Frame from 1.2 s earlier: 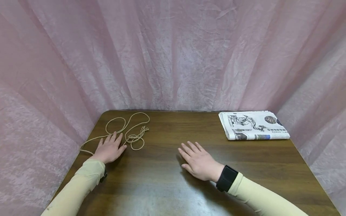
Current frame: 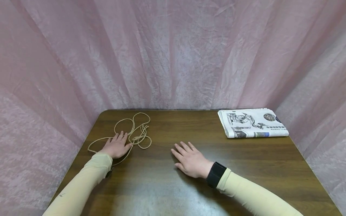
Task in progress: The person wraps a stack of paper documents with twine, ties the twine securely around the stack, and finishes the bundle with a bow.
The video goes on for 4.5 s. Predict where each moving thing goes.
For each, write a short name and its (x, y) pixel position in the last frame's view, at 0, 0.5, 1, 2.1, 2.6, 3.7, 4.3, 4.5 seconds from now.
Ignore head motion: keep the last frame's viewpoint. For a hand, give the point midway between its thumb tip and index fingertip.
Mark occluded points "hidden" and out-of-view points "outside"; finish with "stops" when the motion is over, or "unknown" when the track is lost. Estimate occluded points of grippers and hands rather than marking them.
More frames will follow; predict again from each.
beige twine: (132, 130) (146, 133) (167, 140) (166, 143) (174, 142) (186, 143) (182, 144) (182, 146)
left hand: (128, 138) (140, 141) (156, 150) (133, 150) (124, 144) (129, 147) (111, 144) (108, 144)
right hand: (172, 157) (179, 155) (180, 151) (214, 156) (233, 157) (211, 153) (242, 155) (248, 154)

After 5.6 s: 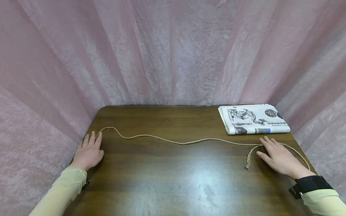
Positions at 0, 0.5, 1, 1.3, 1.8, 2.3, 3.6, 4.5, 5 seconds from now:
left hand: (102, 140) (139, 140) (132, 147) stops
right hand: (255, 145) (233, 147) (237, 151) (240, 152) (239, 149) (239, 148) (236, 149) (237, 144) (260, 131)

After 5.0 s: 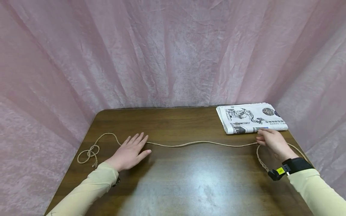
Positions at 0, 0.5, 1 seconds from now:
left hand: (148, 144) (195, 147) (214, 151)

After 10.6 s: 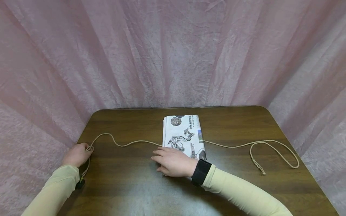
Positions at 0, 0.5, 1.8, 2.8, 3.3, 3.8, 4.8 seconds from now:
beige twine: (150, 142) (149, 142) (146, 139) (161, 122) (160, 122) (162, 118) (166, 121)
left hand: (89, 150) (110, 146) (120, 141) (156, 121) (155, 127) (161, 121) (169, 109)
right hand: (153, 163) (155, 162) (156, 152) (164, 124) (163, 125) (166, 128) (213, 129)

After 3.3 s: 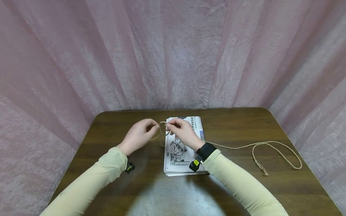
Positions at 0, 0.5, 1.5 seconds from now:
left hand: (158, 128) (164, 122) (171, 110)
right hand: (165, 125) (169, 129) (215, 130)

